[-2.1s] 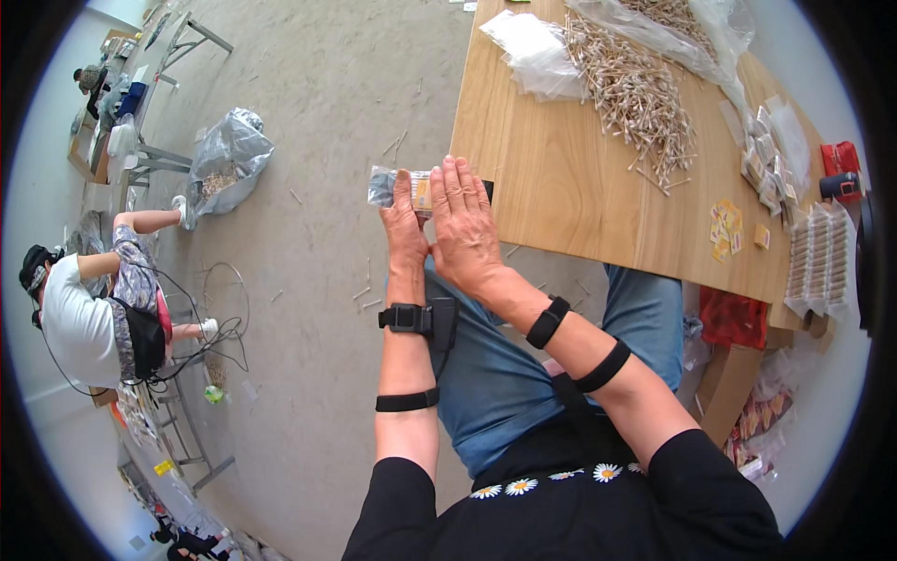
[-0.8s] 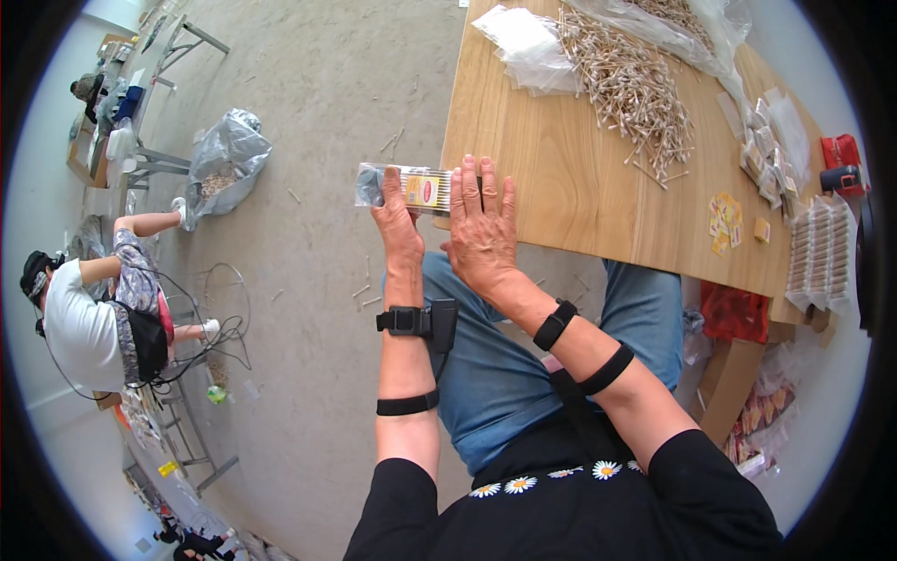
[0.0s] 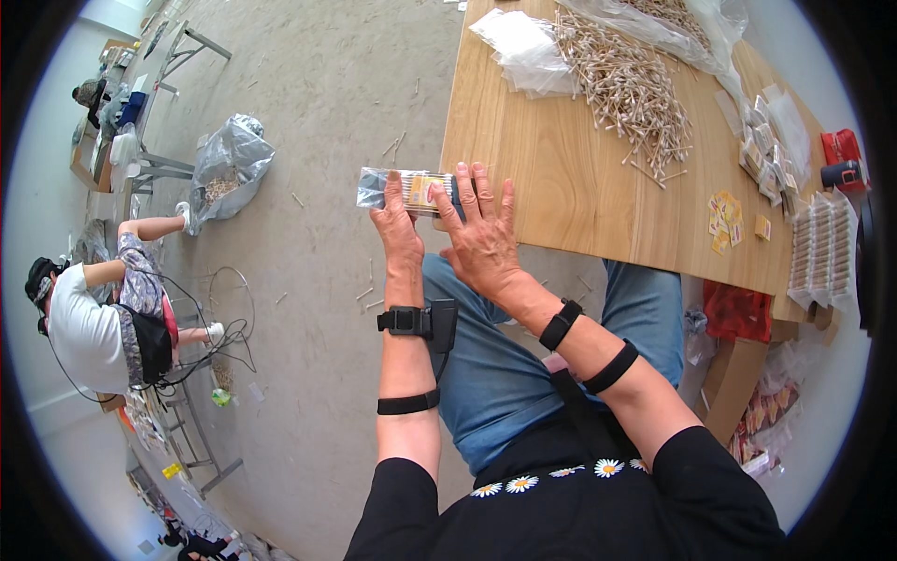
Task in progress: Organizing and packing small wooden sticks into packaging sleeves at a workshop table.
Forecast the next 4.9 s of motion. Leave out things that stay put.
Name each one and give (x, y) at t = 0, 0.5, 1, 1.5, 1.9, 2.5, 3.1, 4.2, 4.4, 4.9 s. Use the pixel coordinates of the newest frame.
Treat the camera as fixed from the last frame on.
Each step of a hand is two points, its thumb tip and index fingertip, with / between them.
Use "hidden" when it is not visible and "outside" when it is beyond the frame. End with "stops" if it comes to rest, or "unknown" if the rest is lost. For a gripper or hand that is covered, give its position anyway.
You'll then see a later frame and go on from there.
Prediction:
left hand: (391, 172)/(396, 177) (393, 173)/(396, 176) (391, 171)/(396, 174) (412, 250)/(401, 250) (450, 283)/(423, 261) (463, 285)/(440, 259) (501, 297)/(487, 277) (654, 435)/(660, 427) (668, 429)/(675, 422) (683, 433)/(690, 432)
right hand: (445, 249)/(436, 186) (442, 246)/(459, 173) (451, 222)/(459, 169) (487, 266)/(489, 196) (564, 300)/(563, 242) (655, 378)/(663, 360) (659, 416)/(661, 413) (653, 437)/(655, 435) (660, 426)/(664, 421) (675, 420)/(684, 406)

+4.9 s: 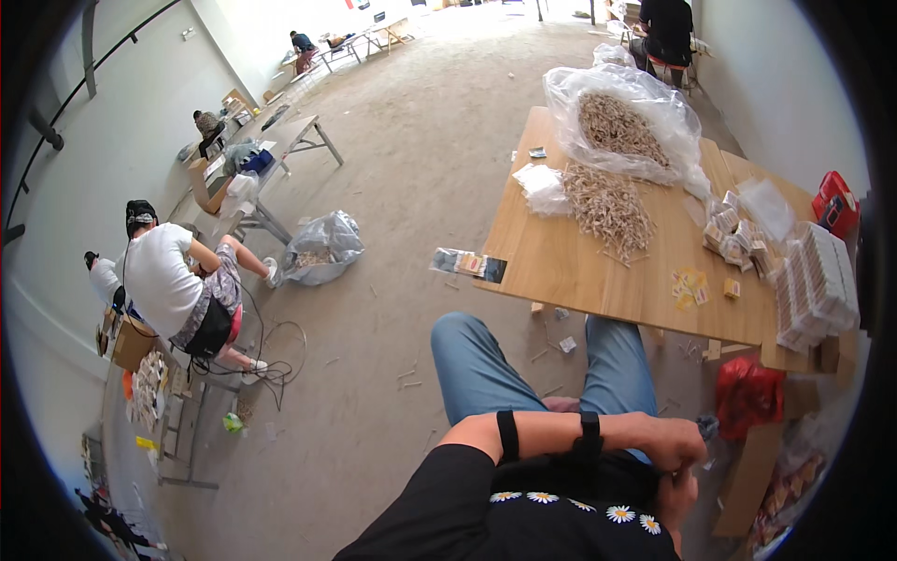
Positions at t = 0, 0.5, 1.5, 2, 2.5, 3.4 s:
white tissue: hidden hidden (666, 332) (648, 293) (674, 313) (735, 425)
left hand: (672, 467)/(681, 467) (644, 457)/(658, 463) (651, 348)/(670, 338) (625, 308)/(624, 298) (605, 281)/(622, 262) (657, 351)/(644, 351)
right hand: (671, 476)/(679, 461) (658, 488)/(663, 478) (709, 333)/(708, 327) (663, 304)/(664, 292) (693, 332)/(693, 304) (738, 378)/(743, 384)

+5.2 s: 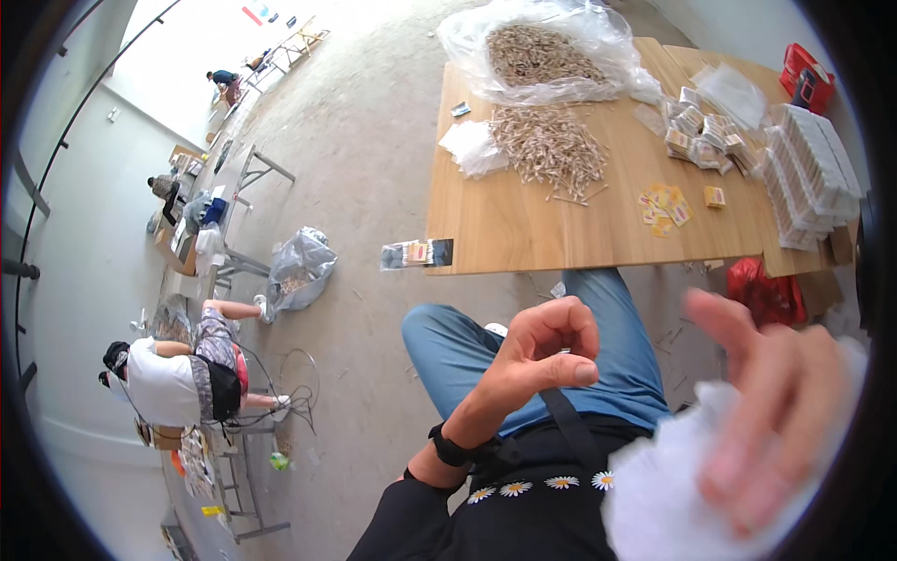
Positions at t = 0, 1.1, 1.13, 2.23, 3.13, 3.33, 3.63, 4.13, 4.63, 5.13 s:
white tissue: (676, 484) hidden hidden (572, 520) (599, 479) (511, 519) (705, 537) (676, 479) hidden hidden
left hand: (593, 372)/(586, 354) (527, 365)/(534, 341) (531, 364)/(538, 340) (556, 369)/(553, 349) (553, 368)/(547, 349) (563, 372)/(557, 355) (628, 368)/(623, 356) (656, 447)/(661, 435) (686, 443)/(700, 434) (677, 452)/(693, 445)
right hand: (753, 477)/(728, 513) (462, 300)/(457, 333) (462, 286)/(457, 315) (586, 478)/(577, 475) (475, 483)/(474, 496) outside (728, 485)/(722, 458) (662, 483)/(661, 469) (672, 427)/(686, 419) (680, 442)/(687, 437)

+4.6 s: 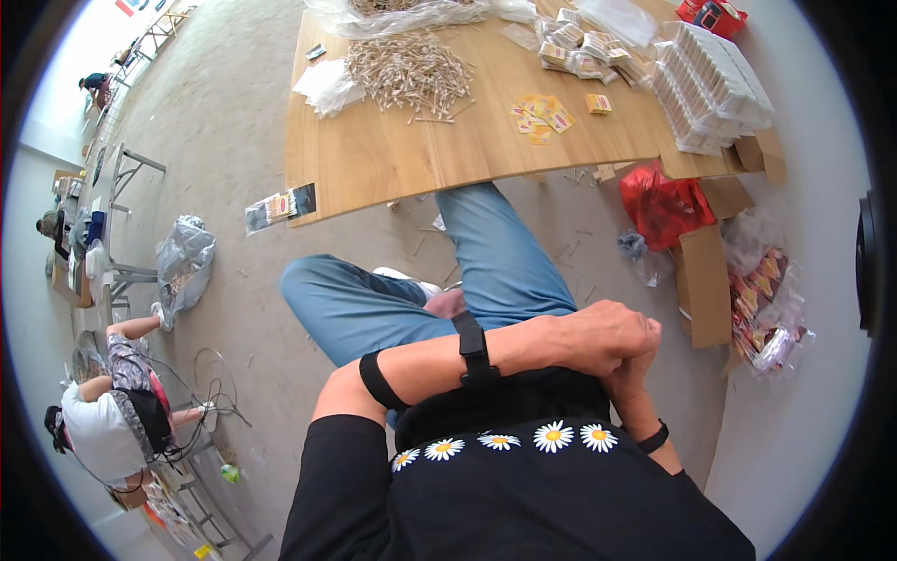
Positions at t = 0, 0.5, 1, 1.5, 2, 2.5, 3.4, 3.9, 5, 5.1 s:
left hand: (622, 355)/(636, 343) (614, 364)/(628, 355) (604, 374)/(610, 368) (588, 402)/(596, 397) (592, 405)/(600, 396) (596, 402)/(605, 396) (590, 402)/(596, 398) (559, 337)/(576, 320) (454, 205)/(434, 154) (452, 211)/(430, 160)
right hand: (596, 341)/(610, 331) (607, 354)/(613, 348) (605, 349)/(613, 345) (600, 341)/(608, 337) (607, 382)/(607, 351) (594, 335)/(601, 322) (588, 320)/(597, 310) (594, 335)/(597, 315) (465, 139)/(467, 136) (466, 141)/(465, 138)

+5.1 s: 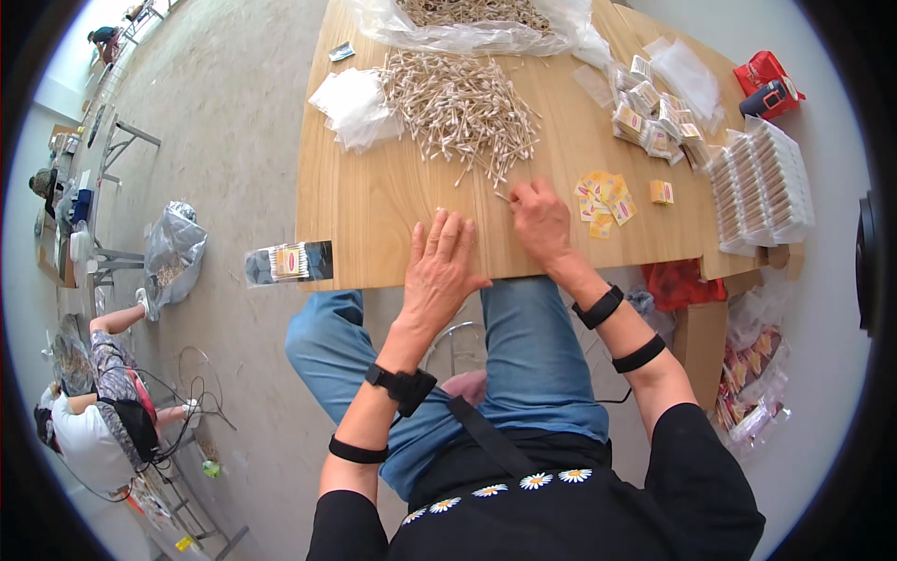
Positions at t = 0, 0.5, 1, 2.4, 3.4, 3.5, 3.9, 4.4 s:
small bunch of wooden cotton swabs: (503, 198) (435, 225) (441, 226) stops
right hand: (511, 203)/(511, 199) (466, 188)/(465, 181) (473, 208)/(471, 202) (468, 219)/(471, 212) (500, 185)/(503, 178) (504, 185)/(508, 180) (465, 214)/(463, 213) (467, 209)/(467, 208)

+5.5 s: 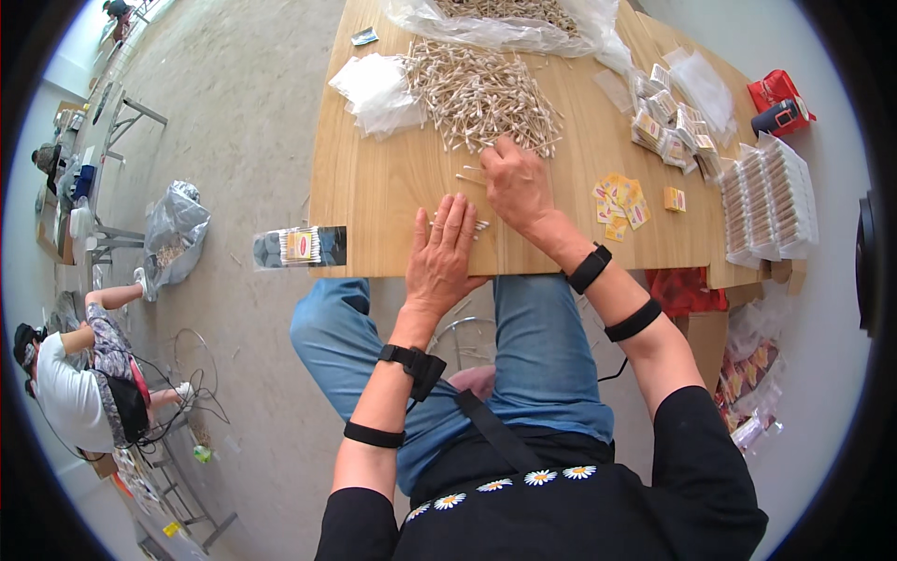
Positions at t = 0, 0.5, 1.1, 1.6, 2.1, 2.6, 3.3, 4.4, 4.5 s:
right hand: (492, 168)/(489, 166) (480, 196)/(483, 190) (502, 193)/(508, 189) (519, 180)/(521, 180) (488, 205)/(486, 205) (519, 204)/(519, 199) (507, 176)/(509, 176) (497, 182)/(504, 180) (488, 192)/(498, 191)

